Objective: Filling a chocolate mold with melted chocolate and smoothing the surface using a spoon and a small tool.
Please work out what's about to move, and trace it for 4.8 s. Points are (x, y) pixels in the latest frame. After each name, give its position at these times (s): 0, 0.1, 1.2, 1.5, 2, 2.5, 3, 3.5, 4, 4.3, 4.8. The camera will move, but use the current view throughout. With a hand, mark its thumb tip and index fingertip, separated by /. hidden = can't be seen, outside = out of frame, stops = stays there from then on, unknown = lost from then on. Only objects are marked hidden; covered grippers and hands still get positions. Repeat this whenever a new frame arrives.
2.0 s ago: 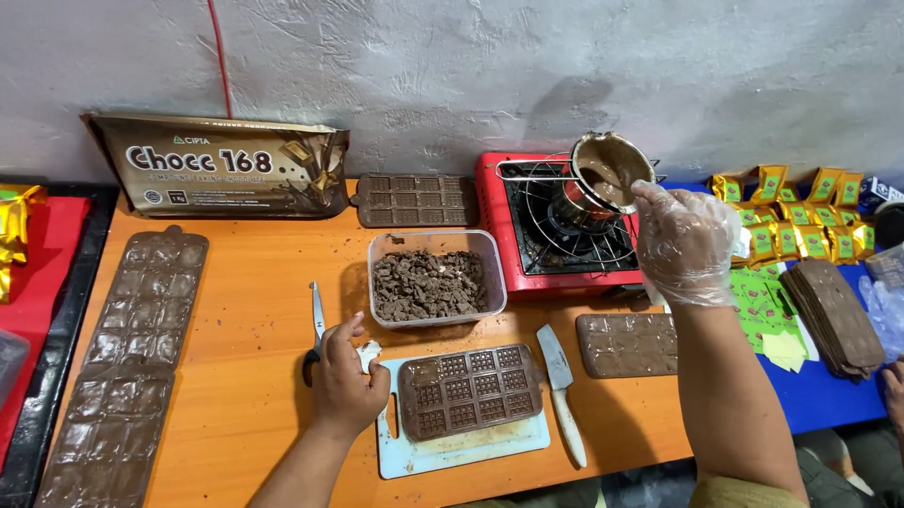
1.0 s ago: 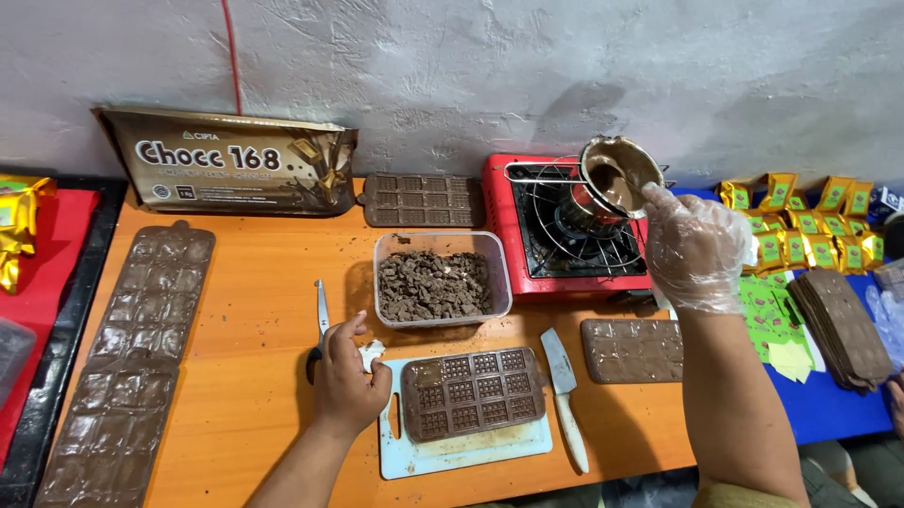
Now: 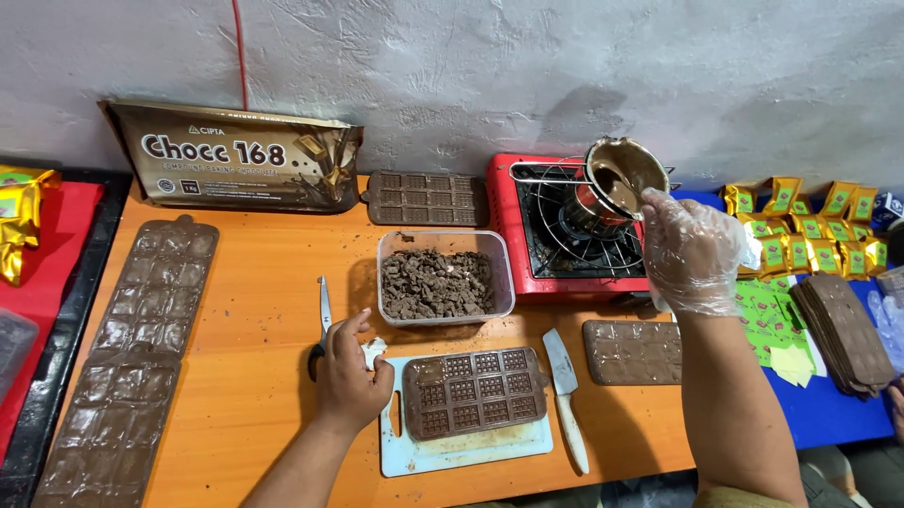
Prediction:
metal spoon: (637, 205) (640, 203) (643, 206) (649, 202) (651, 203) (647, 200) (651, 204) stops
right hand: (650, 200)/(645, 197) (659, 200)/(651, 202) (660, 197)/(652, 201) (674, 189)/(668, 203) (678, 191)/(674, 207) (672, 189)/(667, 204) (677, 191)/(671, 210) (676, 191)/(672, 211) (672, 193)/(666, 195) (674, 187)/(667, 184) (671, 191)/(665, 199)

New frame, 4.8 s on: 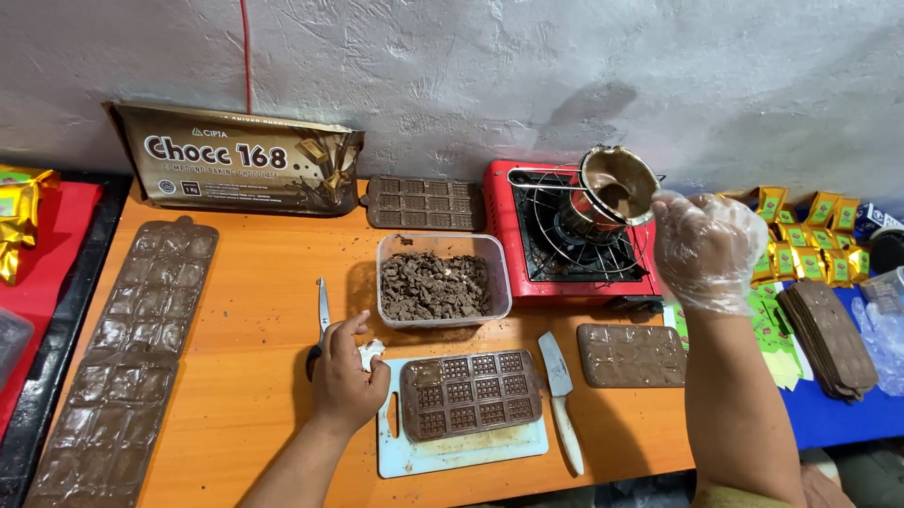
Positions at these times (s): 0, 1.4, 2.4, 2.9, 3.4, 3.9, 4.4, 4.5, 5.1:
metal spoon: (646, 205) (645, 200) (659, 192) (655, 194) (651, 196) (668, 202) (659, 212) (663, 212) (658, 223)
right hand: (661, 196)/(656, 204) (658, 183)/(658, 198) (692, 191)/(679, 190) (681, 192)/(663, 196) (674, 191)/(658, 189) (711, 199)/(698, 194) (717, 238)/(707, 230) (720, 242)/(710, 236) (702, 249)/(699, 247)

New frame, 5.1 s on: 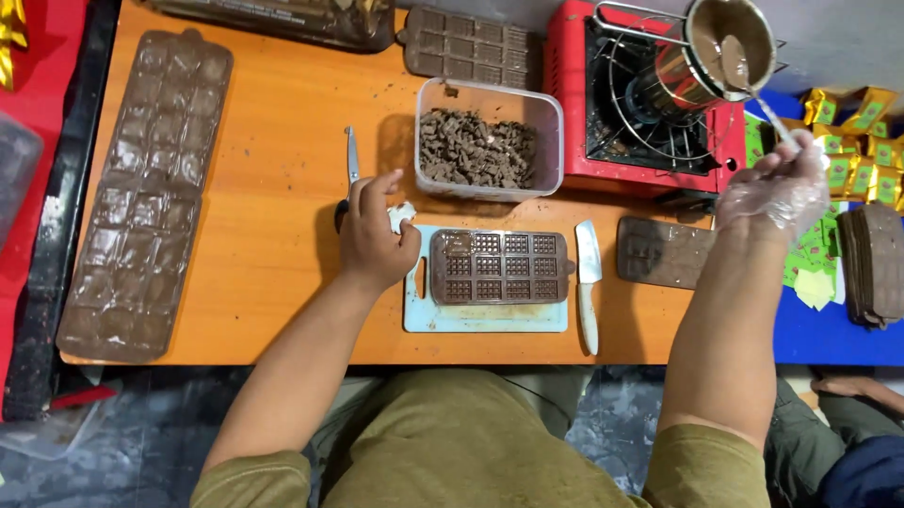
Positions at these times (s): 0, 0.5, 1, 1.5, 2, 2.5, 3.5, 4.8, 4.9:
metal spoon: (760, 102) (681, 194) (537, 252) (528, 254) (521, 256) (522, 255) (533, 261) (516, 257) (516, 255)
right hand: (804, 139)/(802, 136) (731, 219)/(731, 215) (595, 272)/(588, 259) (576, 277)/(570, 265) (565, 287)/(559, 278) (568, 289)/(563, 282) (577, 296)/(576, 292) (563, 290)/(559, 283) (559, 290)/(555, 282)

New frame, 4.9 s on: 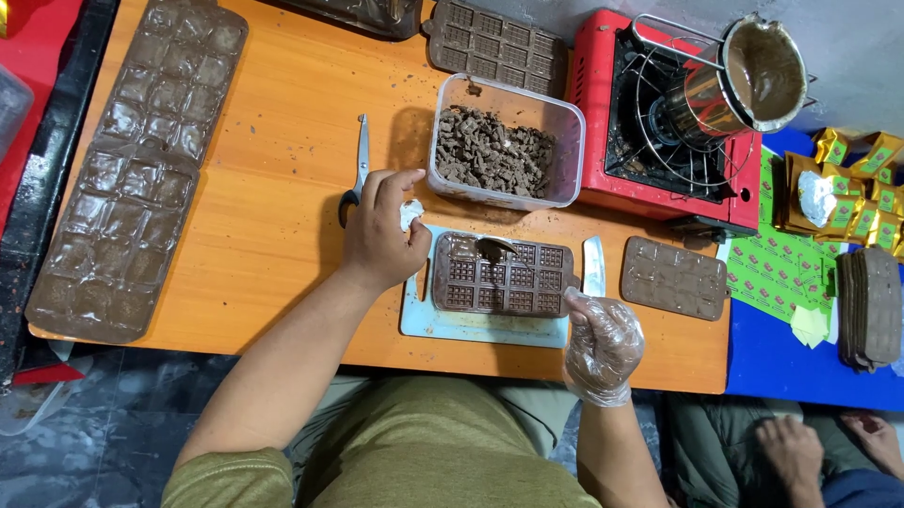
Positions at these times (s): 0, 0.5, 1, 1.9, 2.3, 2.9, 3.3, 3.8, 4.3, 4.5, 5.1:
metal spoon: (530, 267) (530, 268) (531, 273) (547, 283) (548, 281) (546, 280) (541, 279) (542, 282) (540, 281) (543, 271) (547, 269)
right hand: (571, 307)/(568, 298) (572, 308)/(567, 296) (575, 313)/(570, 305) (595, 319)/(587, 313) (597, 318)/(588, 313) (581, 312)/(580, 313) (575, 312)/(571, 307) (584, 317)/(576, 308) (583, 314)/(576, 307) (602, 311)/(596, 302) (595, 309)/(592, 302)

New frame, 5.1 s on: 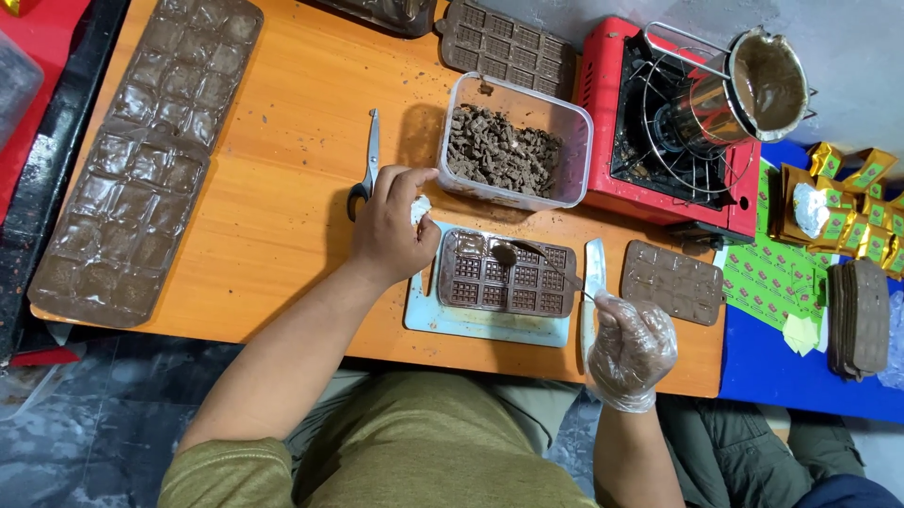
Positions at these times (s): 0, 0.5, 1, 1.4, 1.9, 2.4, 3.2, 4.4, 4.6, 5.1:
metal spoon: (555, 268) (544, 265) (532, 271) (530, 280) (543, 283) (586, 294) (583, 278) (604, 285) (630, 261) (597, 151)
crumpled white tissue: (420, 209) (419, 209) (419, 209) (419, 208) (420, 210) (426, 232) hidden hidden hidden hidden
left hand: (422, 220)/(435, 179) (421, 221)/(435, 179) (421, 221)/(434, 179) (422, 221)/(435, 180) (422, 220)/(436, 180) (428, 232)/(450, 211) (436, 242)/(454, 223) (438, 237)/(457, 221) (438, 226)/(452, 204) (438, 221)/(453, 160)
right hand: (602, 308)/(598, 302) (589, 305)/(582, 294) (571, 314)/(569, 306) (568, 327)/(563, 318) (596, 324)/(584, 310) (640, 336)/(637, 320) (628, 304)/(624, 293) (672, 297)/(658, 289) (704, 270)/(702, 281) (613, 174)/(604, 159)

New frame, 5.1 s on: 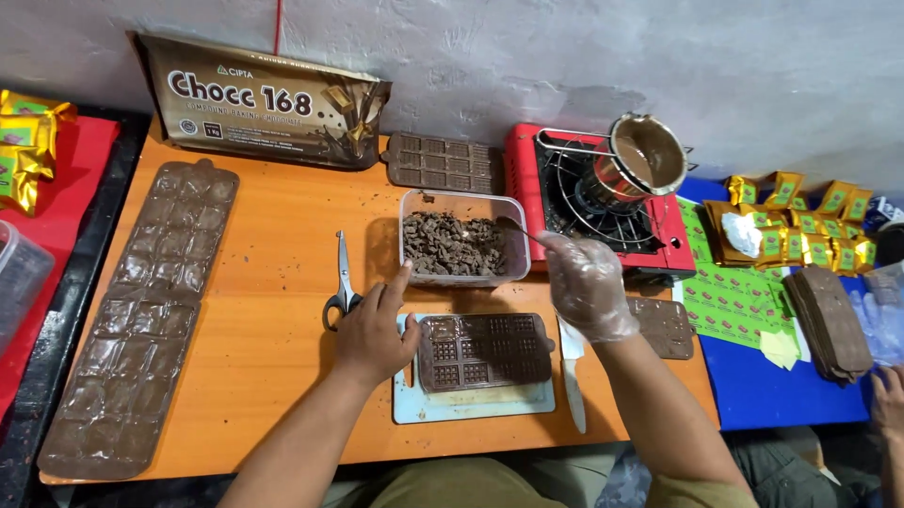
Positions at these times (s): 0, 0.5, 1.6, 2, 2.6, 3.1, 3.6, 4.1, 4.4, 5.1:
metal spoon: (527, 234) (498, 247) (481, 229) (501, 224) (527, 227) (606, 206) (714, 166) (672, 178) (665, 181) (661, 151)
left hand: (407, 319)/(409, 265) (409, 320)/(411, 262) (407, 325)/(412, 263) (407, 324)/(412, 262) (406, 319)/(404, 259) (411, 321)/(393, 267) stops
right hand: (545, 250)/(535, 239) (510, 256)/(503, 253) (514, 223)/(496, 224) (560, 225)/(544, 215) (591, 234)/(579, 219) (687, 220)/(670, 211) (760, 196)/(758, 179) (697, 213)/(696, 196) (701, 212)/(693, 197) (682, 158)/(673, 156)

